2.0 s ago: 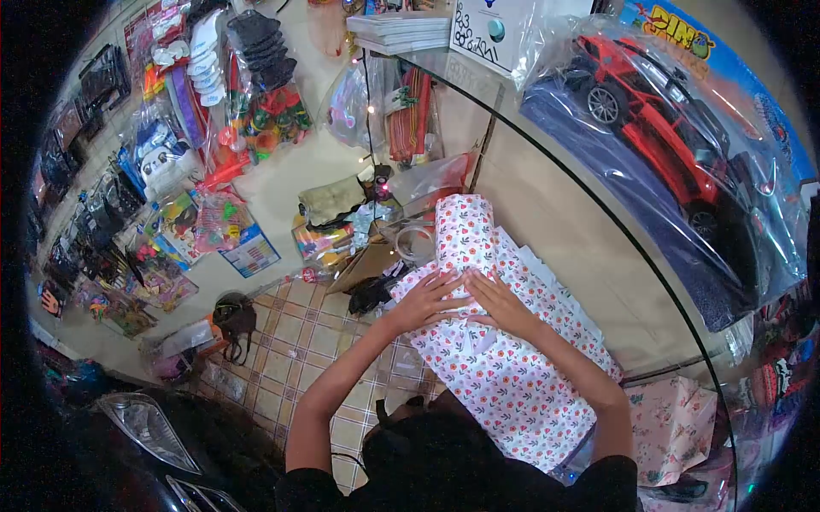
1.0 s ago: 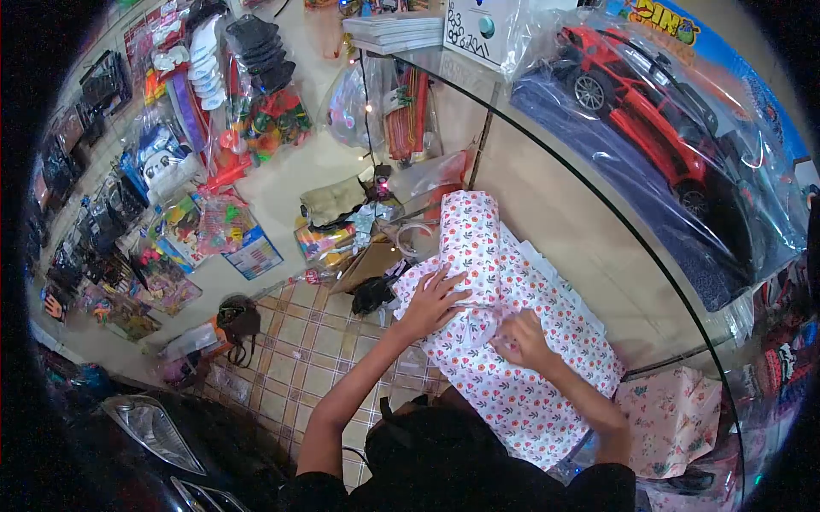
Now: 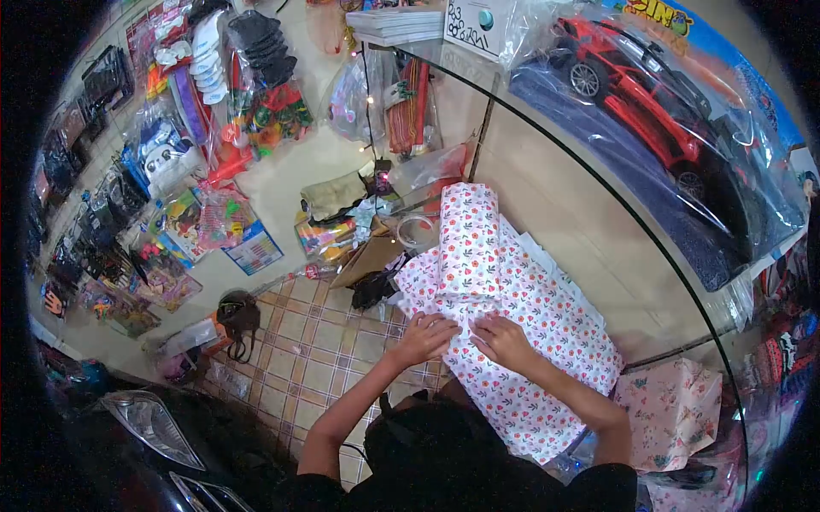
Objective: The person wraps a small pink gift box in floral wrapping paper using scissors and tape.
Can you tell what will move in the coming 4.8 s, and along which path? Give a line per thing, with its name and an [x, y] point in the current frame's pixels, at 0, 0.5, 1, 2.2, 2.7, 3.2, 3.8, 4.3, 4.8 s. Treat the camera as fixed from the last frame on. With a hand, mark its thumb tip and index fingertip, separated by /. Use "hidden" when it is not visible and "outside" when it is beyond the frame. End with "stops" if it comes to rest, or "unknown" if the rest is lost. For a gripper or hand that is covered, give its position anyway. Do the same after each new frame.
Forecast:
left hand: [446, 343]/[457, 329] [452, 330]/[457, 323] [458, 321]/[445, 315] [444, 333]/[457, 321] [445, 333]/[452, 321] [462, 317]/[463, 293] [467, 308]/[481, 280] [463, 313]/[471, 285] [462, 304]/[469, 286]
right hand: [474, 343]/[474, 328] [476, 330]/[478, 325] [474, 323]/[477, 318] [475, 334]/[476, 324] [471, 331]/[472, 324] [480, 329]/[480, 321] [483, 311]/[485, 304] [485, 305]/[484, 297] [483, 302]/[484, 297]

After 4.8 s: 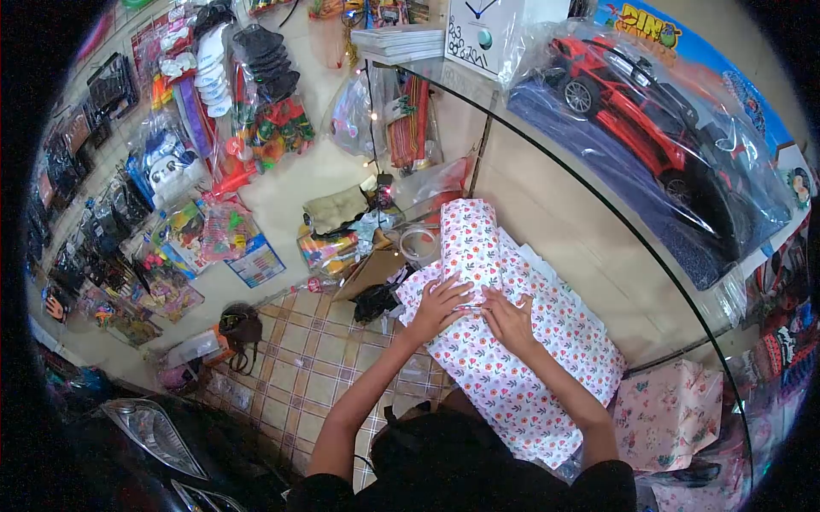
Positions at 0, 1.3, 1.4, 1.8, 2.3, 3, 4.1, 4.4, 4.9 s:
clear tape roll: [418, 244] [418, 244] [418, 244] [417, 245] [406, 241] [434, 262] [428, 307] [431, 307] [436, 310]
left hand: [466, 314]/[472, 297] [464, 313]/[468, 304] [465, 312]/[468, 304] [468, 316]/[469, 308] [467, 319]/[468, 309] [421, 292]/[406, 271] [442, 335]/[391, 278] [439, 334]/[409, 284] [444, 334]/[432, 284]
right hand: [486, 312]/[487, 307] [502, 317]/[489, 302] [500, 315]/[491, 303] [426, 269]/[425, 259] [411, 258]/[411, 250] [437, 288]/[440, 279] [451, 319]/[441, 292] [449, 314]/[441, 293] [458, 307]/[454, 301]

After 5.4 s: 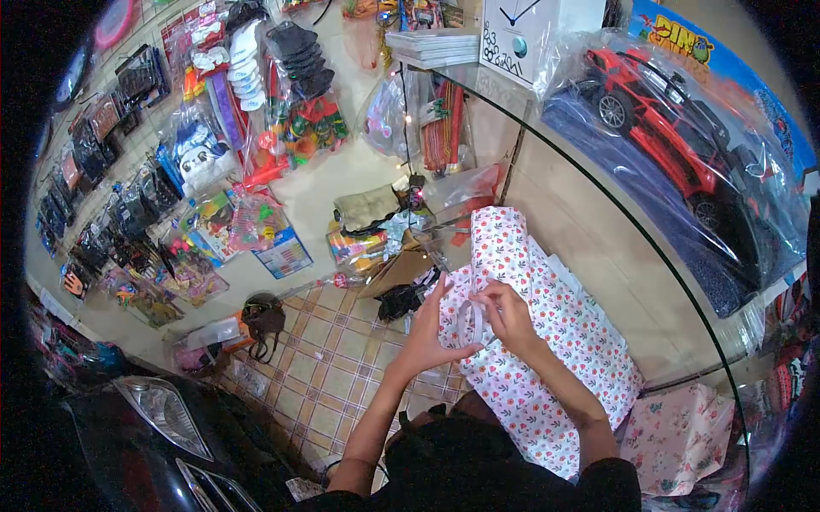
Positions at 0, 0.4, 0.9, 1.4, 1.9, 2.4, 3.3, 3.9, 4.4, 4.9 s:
clear tape roll: [468, 321] [464, 325] [448, 321] [446, 332] [434, 304] [408, 254] [403, 252] stops
black-handled scissors: hidden hidden hidden hidden hidden [459, 234] [459, 234] [459, 234] [455, 252] [449, 230]
left hand: [477, 350]/[443, 276] [479, 349]/[459, 285] [468, 335]/[444, 281] [461, 348]/[458, 303] [446, 325]/[444, 282] [420, 275]/[408, 232] [414, 267]/[395, 226] stops
right hand: [480, 301]/[483, 293] [480, 299]/[482, 294] [467, 292]/[472, 284] [461, 294]/[464, 290] [463, 257]/[461, 249] [459, 236]/[461, 232] [444, 230]/[433, 219] [439, 204]/[441, 196] [448, 237]/[450, 223] [455, 243]/[460, 232]

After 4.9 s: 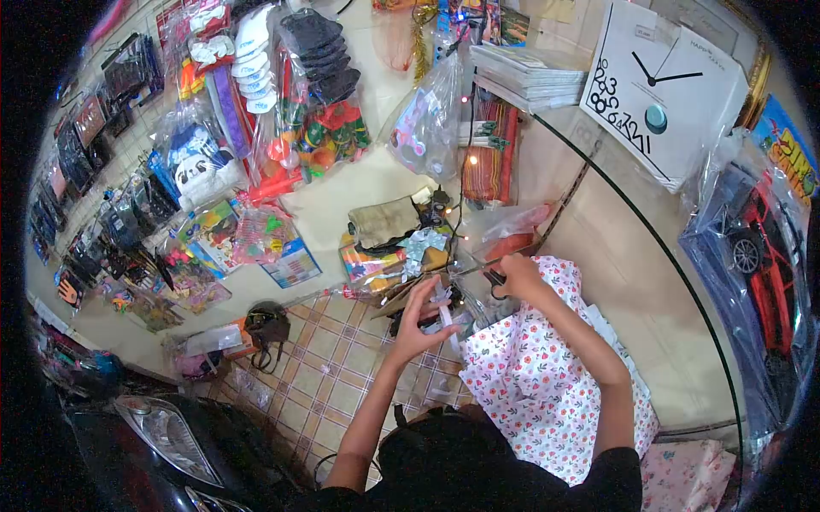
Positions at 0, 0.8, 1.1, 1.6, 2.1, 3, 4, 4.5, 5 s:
pink gift box in floral wrapping paper: [543, 312] [543, 312] [543, 312] [543, 312] [543, 312] [543, 312] [555, 338] [553, 336] [553, 325]
clear tape roll: [445, 311] [461, 324] [464, 321] [466, 314] [476, 293] stops
black-handled scissors: [495, 279] [504, 309] [504, 307] [507, 302] [508, 277] [501, 281] [515, 286] stops
left hand: [455, 330]/[437, 279] [472, 341]/[466, 286] [474, 339]/[470, 283] [476, 334]/[468, 275] [486, 315]/[483, 260] [452, 312]/[458, 286] [513, 419]/[523, 403] [511, 404]/[528, 390] [526, 386]/[528, 377]
right hand: [498, 293]/[505, 281] [538, 328]/[514, 305] [536, 323]/[517, 307] [537, 313]/[524, 303] [505, 292]/[508, 270] [492, 278]/[499, 266] [560, 408]/[566, 386] [528, 419]/[542, 395] [526, 407]/[550, 376]

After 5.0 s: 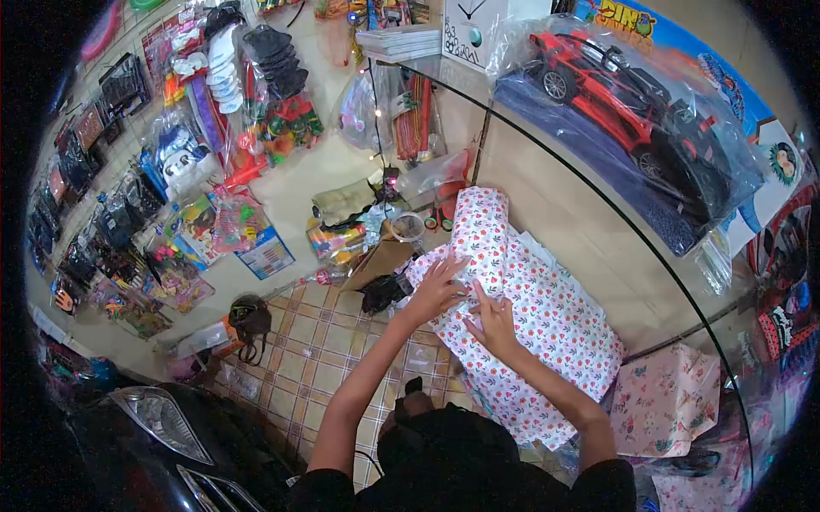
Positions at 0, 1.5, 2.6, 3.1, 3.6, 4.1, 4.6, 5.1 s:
left hand: [461, 299]/[461, 290] [469, 292]/[467, 286] [470, 290]/[476, 265] [470, 288]/[475, 265] [476, 295]/[474, 278] [480, 296]/[472, 288] [479, 294]/[478, 273] [478, 295]/[478, 279]
right hand: [467, 323]/[478, 284] [488, 288]/[490, 267] [485, 290]/[488, 284] [482, 289]/[487, 280] [481, 291]/[486, 284] [489, 288]/[491, 284] [489, 282]/[491, 279] [487, 280]/[490, 278]

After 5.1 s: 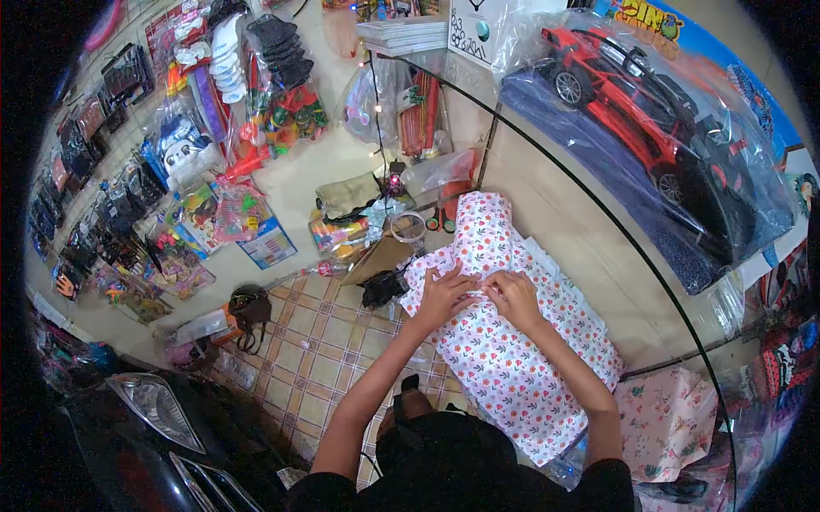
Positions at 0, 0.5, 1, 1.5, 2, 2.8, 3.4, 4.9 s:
pink gift box in floral wrapping paper: [483, 244] [482, 243] [482, 243] [483, 242] [480, 247] [476, 240] [488, 290] [477, 295]
left hand: [476, 303]/[476, 286] [477, 304]/[475, 280] [477, 304]/[473, 280] [476, 306]/[470, 285] [463, 286]/[447, 261] [477, 278]/[427, 223] [461, 328]/[454, 282] [458, 334]/[459, 297]
right hand: [486, 289]/[489, 287] [486, 287]/[488, 285] [482, 287]/[496, 259] [481, 281]/[491, 274] [491, 271]/[505, 254] [493, 272]/[532, 220] [478, 329]/[542, 255] [466, 296]/[473, 282]

